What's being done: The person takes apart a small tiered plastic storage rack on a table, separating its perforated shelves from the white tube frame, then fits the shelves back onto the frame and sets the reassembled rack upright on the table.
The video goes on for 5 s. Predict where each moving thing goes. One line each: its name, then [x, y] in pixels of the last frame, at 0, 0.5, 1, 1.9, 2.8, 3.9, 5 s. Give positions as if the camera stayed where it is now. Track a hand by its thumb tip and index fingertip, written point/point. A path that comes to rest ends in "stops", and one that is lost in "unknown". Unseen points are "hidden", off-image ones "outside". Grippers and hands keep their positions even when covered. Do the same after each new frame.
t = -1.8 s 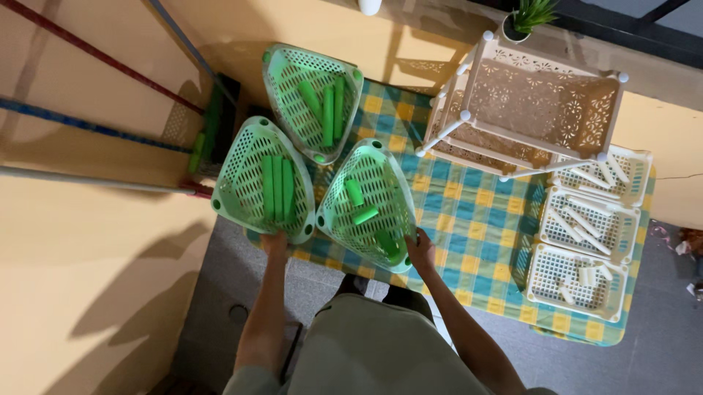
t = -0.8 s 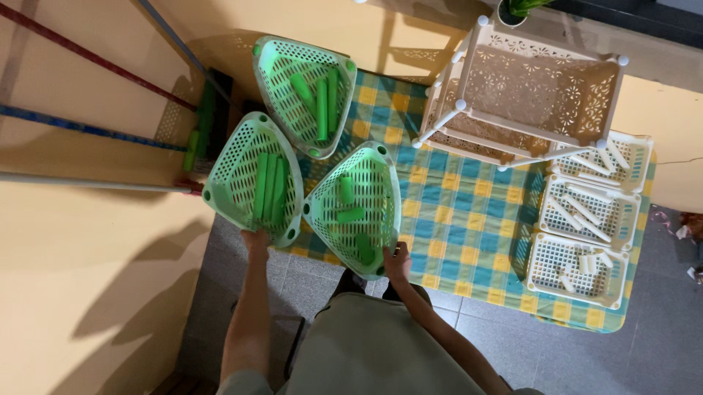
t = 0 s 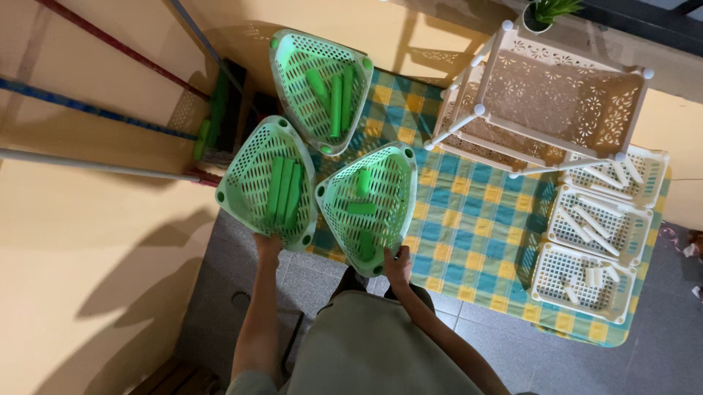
beige tiered rack with white tubes: [538, 104] [538, 104] [538, 104] [538, 104] [550, 124] [513, 223] [531, 273]
left hand: [279, 223]/[262, 219] [278, 221]/[257, 216] [280, 226]/[257, 220] [308, 271]/[308, 276] [391, 284]/[382, 285] [412, 244]/[423, 241] [436, 232]/[440, 230]
right hand: [382, 240]/[395, 242] [365, 240]/[375, 246] [346, 241]/[354, 249] [619, 185]/[591, 181] [629, 145]/[605, 141] [606, 290]/[613, 263] [496, 311]/[507, 273]

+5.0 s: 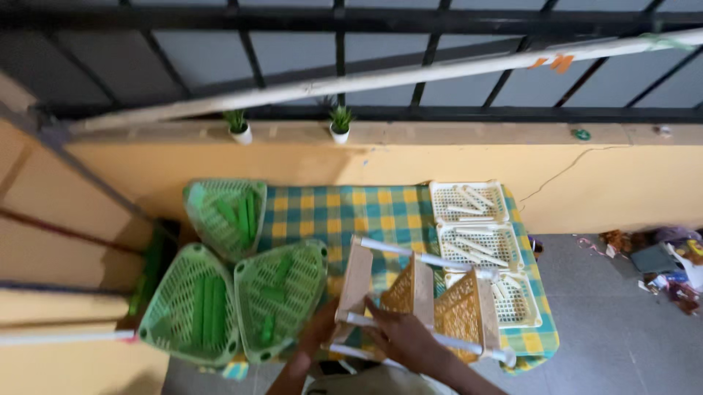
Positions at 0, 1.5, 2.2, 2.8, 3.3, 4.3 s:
beige tiered rack with white tubes: [420, 302] [402, 295] [397, 305] [397, 299] [400, 301] [397, 295]
left hand: [338, 296]/[348, 295] [344, 279]/[355, 276] [317, 293]/[332, 296] [343, 302]/[336, 296] [346, 302]/[339, 305] [347, 293]/[338, 283]
right hand: [371, 334]/[370, 299] [347, 328]/[344, 306] [345, 339]/[350, 324] [348, 343]/[353, 328] [348, 338]/[354, 331] [350, 329]/[352, 325]

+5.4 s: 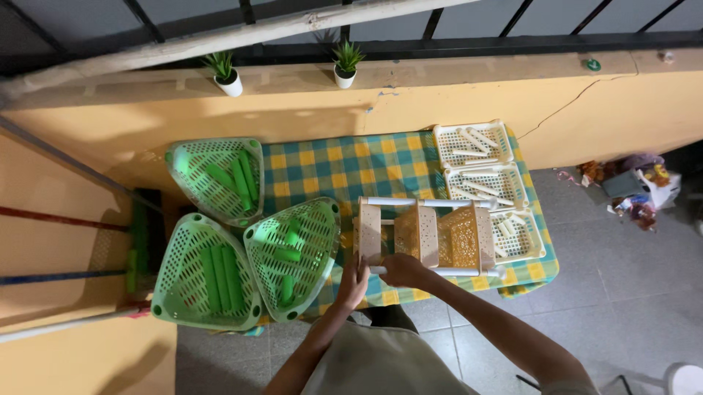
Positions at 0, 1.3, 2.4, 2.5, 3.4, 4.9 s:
right hand: [385, 276]/[388, 276] [383, 275]/[382, 268] [384, 277]/[380, 272] [384, 276]/[379, 269] [381, 276]/[384, 271] [381, 272]/[378, 263]

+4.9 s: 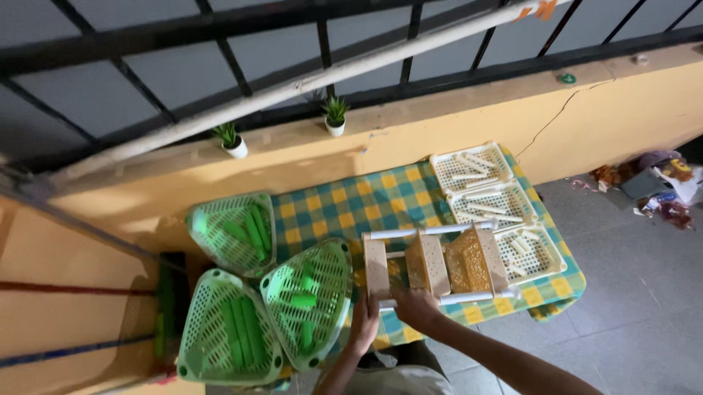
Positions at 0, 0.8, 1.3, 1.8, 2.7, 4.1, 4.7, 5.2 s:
right hand: [397, 307]/[394, 298] [396, 306]/[395, 302] [398, 310]/[399, 309] [400, 315]/[406, 312] [395, 316]/[398, 310] [396, 316]/[408, 316] [398, 310]/[399, 308] [398, 313]/[401, 310]

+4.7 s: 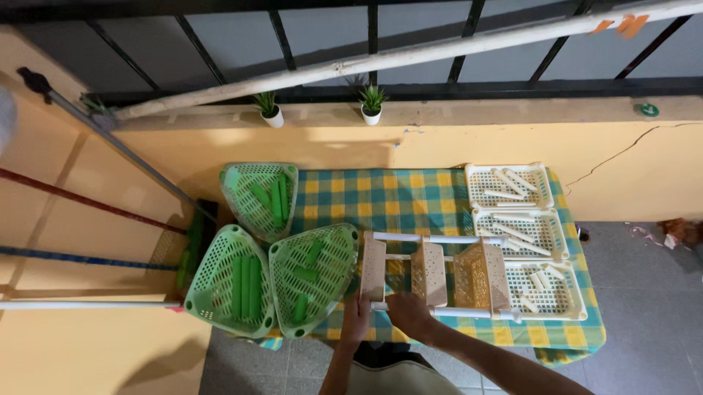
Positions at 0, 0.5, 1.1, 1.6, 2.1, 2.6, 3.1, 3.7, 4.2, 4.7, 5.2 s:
left hand: [365, 294]/[368, 284] [369, 295]/[369, 286] [372, 302]/[374, 306] [373, 302]/[377, 305] [378, 300]/[382, 301] [371, 257]/[359, 242] [382, 251]/[375, 227] [377, 241]/[377, 233] stops
right hand: [390, 310]/[391, 309] [389, 313]/[393, 311] [393, 318]/[399, 318] [393, 320]/[395, 313] [395, 315]/[396, 311] [390, 310]/[390, 289] [398, 251]/[399, 239] [390, 250]/[406, 251] [392, 246]/[401, 244] stops

